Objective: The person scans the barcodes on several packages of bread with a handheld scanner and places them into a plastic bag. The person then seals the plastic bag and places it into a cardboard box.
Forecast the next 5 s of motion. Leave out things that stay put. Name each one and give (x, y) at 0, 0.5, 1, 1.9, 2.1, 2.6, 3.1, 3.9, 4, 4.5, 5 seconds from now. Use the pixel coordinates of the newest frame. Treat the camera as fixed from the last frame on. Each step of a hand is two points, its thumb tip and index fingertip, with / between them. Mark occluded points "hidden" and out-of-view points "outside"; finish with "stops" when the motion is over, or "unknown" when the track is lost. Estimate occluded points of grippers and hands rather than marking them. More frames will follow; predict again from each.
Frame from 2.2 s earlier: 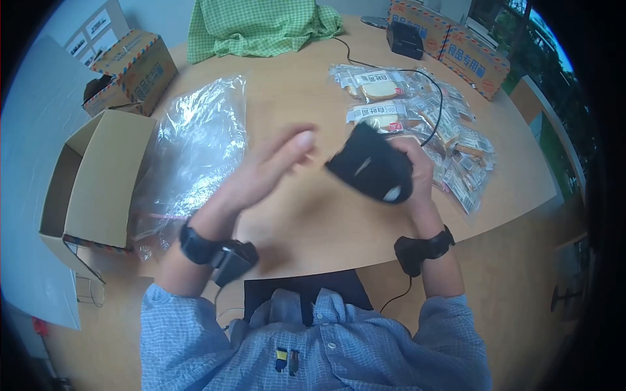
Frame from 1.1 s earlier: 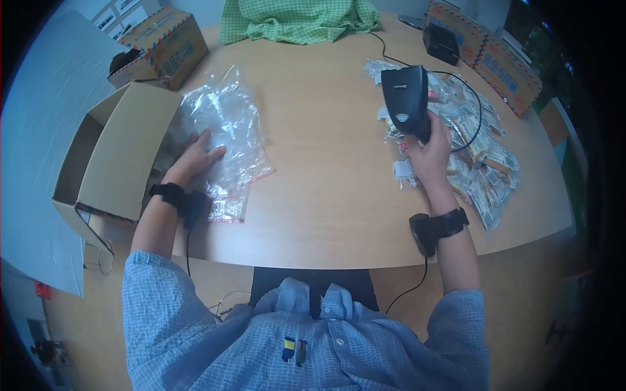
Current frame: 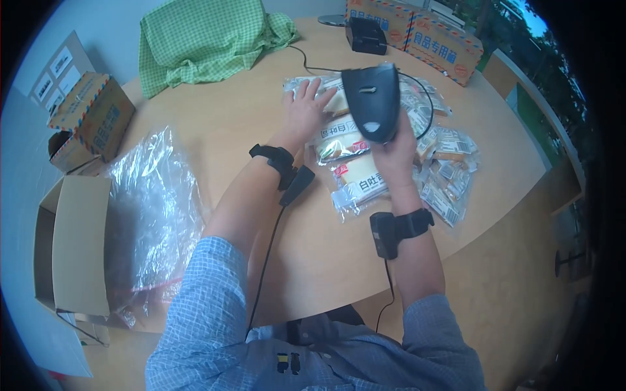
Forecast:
black handheld barcode scanner: (372, 101) (362, 112) (284, 171) (317, 112) (317, 126) (340, 111) (440, 54) (289, 134) (289, 133) (275, 150) (269, 140)
wrapped bread slice: (328, 95) (279, 105) (249, 170) (259, 160) (260, 162) (256, 174) stops
wrapped bread slice: (359, 183) (359, 183) (359, 183) (359, 183) (359, 183) (359, 183) (370, 172) (256, 139) (253, 137) (250, 132) (238, 125)
left hand: (324, 111)/(332, 93) (249, 114)/(260, 107) (220, 160)/(236, 154) (216, 160)/(227, 151) (220, 163)/(229, 152) (232, 171)/(208, 149) (357, 193)/(360, 166) (231, 138)/(244, 130) (234, 145)/(243, 130) (231, 129)/(246, 125) (226, 137)/(235, 124)
right hand: (372, 127)/(387, 101) (361, 136)/(377, 101) (319, 184)/(298, 155) (328, 129)/(332, 104) (327, 137)/(337, 112) (336, 129)/(350, 109) (403, 52)/(409, 48) (306, 152)/(299, 129) (306, 152)/(300, 130) (294, 166)/(287, 146) (283, 162)/(280, 133)

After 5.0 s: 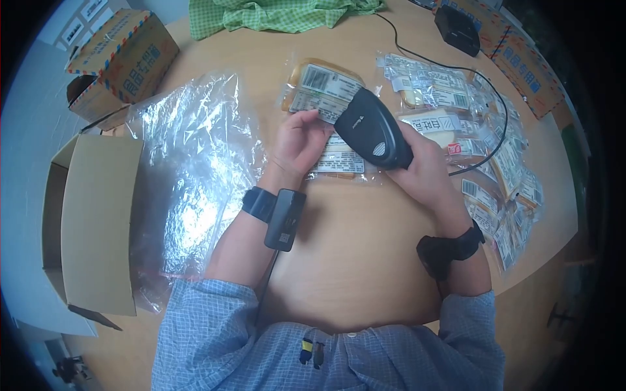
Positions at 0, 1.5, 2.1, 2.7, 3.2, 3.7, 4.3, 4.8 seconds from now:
black handheld barcode scanner: (373, 129) (471, 88) (383, 143) (365, 146) (408, 104) (401, 118) (395, 141) (383, 129)
wrapped bread slice: (323, 92) (346, 112) stops
wrapped bread slice: (437, 132) (446, 124) (334, 109) (345, 98) (350, 144) (358, 208) stops
wrapped bread slice: (413, 82) (413, 82) (413, 82) (413, 82) (413, 82) (413, 82) (424, 91) (329, 39)
left hand: (312, 107)/(324, 92) (422, 141)/(421, 109) (306, 94)/(318, 99) (317, 97)/(327, 89) (321, 113)/(331, 111) (392, 60)/(392, 51) (437, 99)/(433, 66) (319, 40)/(316, 28)
right hand: (384, 162)/(388, 125) (465, 123)/(472, 102) (403, 167)/(399, 146) (384, 175)/(380, 145) (415, 141)/(419, 112) (417, 145)/(419, 128) (409, 151)/(407, 147) (402, 156)/(405, 130)

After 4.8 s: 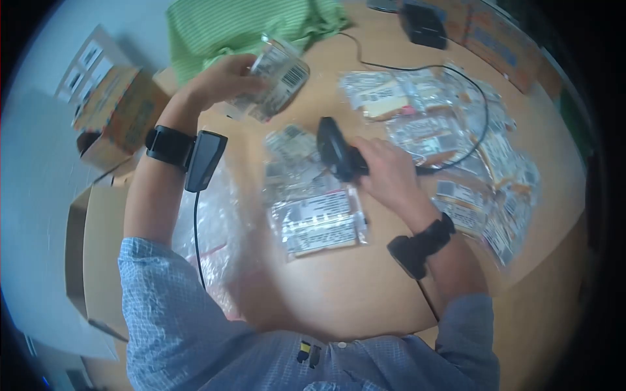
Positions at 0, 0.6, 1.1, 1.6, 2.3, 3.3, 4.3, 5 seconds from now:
black handheld barcode scanner: (338, 151) (317, 172) (316, 179) (318, 193) (317, 188) (314, 196) (312, 205) (318, 177)
wrapped bread slice: (274, 80) (260, 132) (272, 166) (272, 166) (272, 166) (272, 166) hidden hidden
wrapped bread slice: (379, 97) (379, 97) (379, 97) (388, 94) (221, 105) (264, 125) hidden (264, 178)
wrapped bread slice: (428, 138) (428, 138) (428, 138) (428, 138) (428, 138) (428, 138) (404, 120) (267, 129)
left hand: (264, 84)/(264, 72) (255, 137)/(252, 112) (304, 112)/(301, 91) (377, 116)/(370, 85) (223, 90)/(251, 103) (260, 132)/(263, 133) (390, 128)/(382, 112) (250, 129)/(262, 111)
right hand: (363, 172)/(358, 147) (342, 188)/(333, 164) (347, 190)/(335, 166) (348, 195)/(339, 180) (342, 191)/(330, 167) (338, 198)/(328, 175) (346, 209)/(330, 191) (342, 188)/(330, 160)

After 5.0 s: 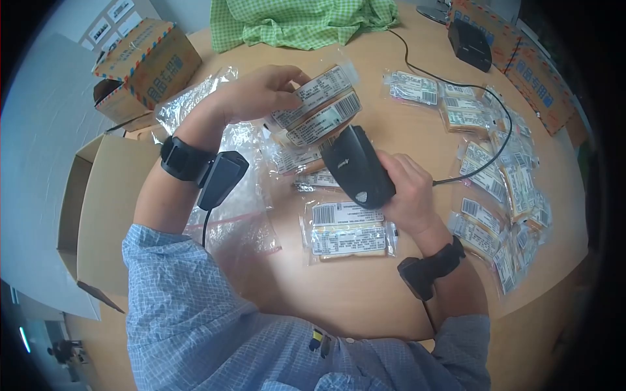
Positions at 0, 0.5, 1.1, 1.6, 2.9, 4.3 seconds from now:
black handheld barcode scanner: (356, 167) (370, 152) (354, 174) (350, 180) (353, 180) (367, 157)
wrapped bread slice: (315, 106) (311, 102) (314, 174) stops
wrapped bread slice: (412, 89) (412, 89) (412, 89) (421, 90) (335, 108) (310, 94)
left hand: (296, 102)/(310, 87) (291, 98)/(303, 84) (310, 101)/(314, 86) (410, 105)/(414, 88) (308, 127)/(305, 117) (287, 97)/(281, 77)
right hand: (376, 184)/(374, 153) (380, 174)/(389, 148) (377, 187)/(377, 157) (384, 195)/(376, 170) (382, 193)/(372, 168) (382, 176)/(390, 142)

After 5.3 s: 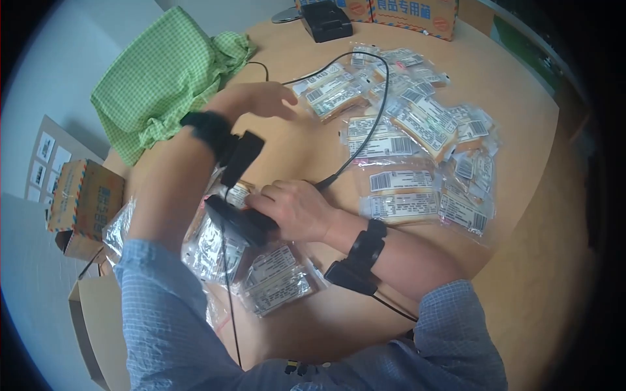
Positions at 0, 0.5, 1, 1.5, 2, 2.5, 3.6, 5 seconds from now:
black handheld barcode scanner: (243, 221) (253, 231) (241, 194) (242, 195) (242, 196) (253, 211) (297, 249) (301, 255)
wrapped bread slice: (335, 96) (334, 101) (206, 124) (226, 132) (222, 136) (234, 157) stops
wrapped bread slice: (426, 123) (426, 123) (426, 123) (426, 123) (426, 123) (426, 123) (449, 58) (214, 273)
left hand: (291, 116)/(290, 99) (325, 110)/(309, 94) (185, 118)/(190, 112) (195, 136)/(209, 129) (189, 141)/(199, 137) (312, 121)/(314, 108) (411, 66)/(416, 58) (188, 238)/(222, 233)
right hand: (269, 227)/(255, 204) (269, 223)/(255, 206) (269, 206)/(253, 180) (269, 204)/(254, 180) (273, 202)/(258, 174) (276, 207)/(263, 194) (313, 239)/(302, 237) (321, 263)/(307, 247)

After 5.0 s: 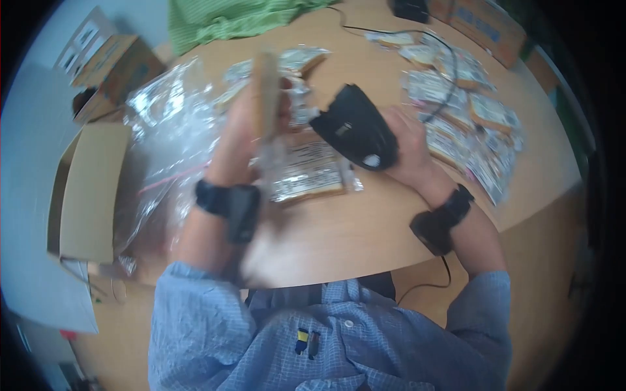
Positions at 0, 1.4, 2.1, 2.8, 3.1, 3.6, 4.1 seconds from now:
black handheld barcode scanner: (354, 128) (429, 71) (367, 115) (354, 147) (353, 150) (368, 113) (366, 114)
wrapped bread slice: (266, 108) (287, 160) stops
wrapped bread slice: (450, 142) (325, 69) (264, 107) (256, 125) (259, 126) (297, 107) (320, 116)
left hand: (254, 73)/(286, 84) (297, 72)/(307, 78) (269, 87)/(266, 100) (251, 100)/(248, 102) (253, 99)/(251, 102) (264, 86)/(268, 87) (375, 62)/(376, 60)
right hand: (365, 148)/(367, 115) (425, 94)/(443, 69) (383, 128)/(381, 103) (371, 156)/(359, 128) (371, 155)/(361, 133) (390, 132)/(387, 100) (388, 133)/(387, 110)

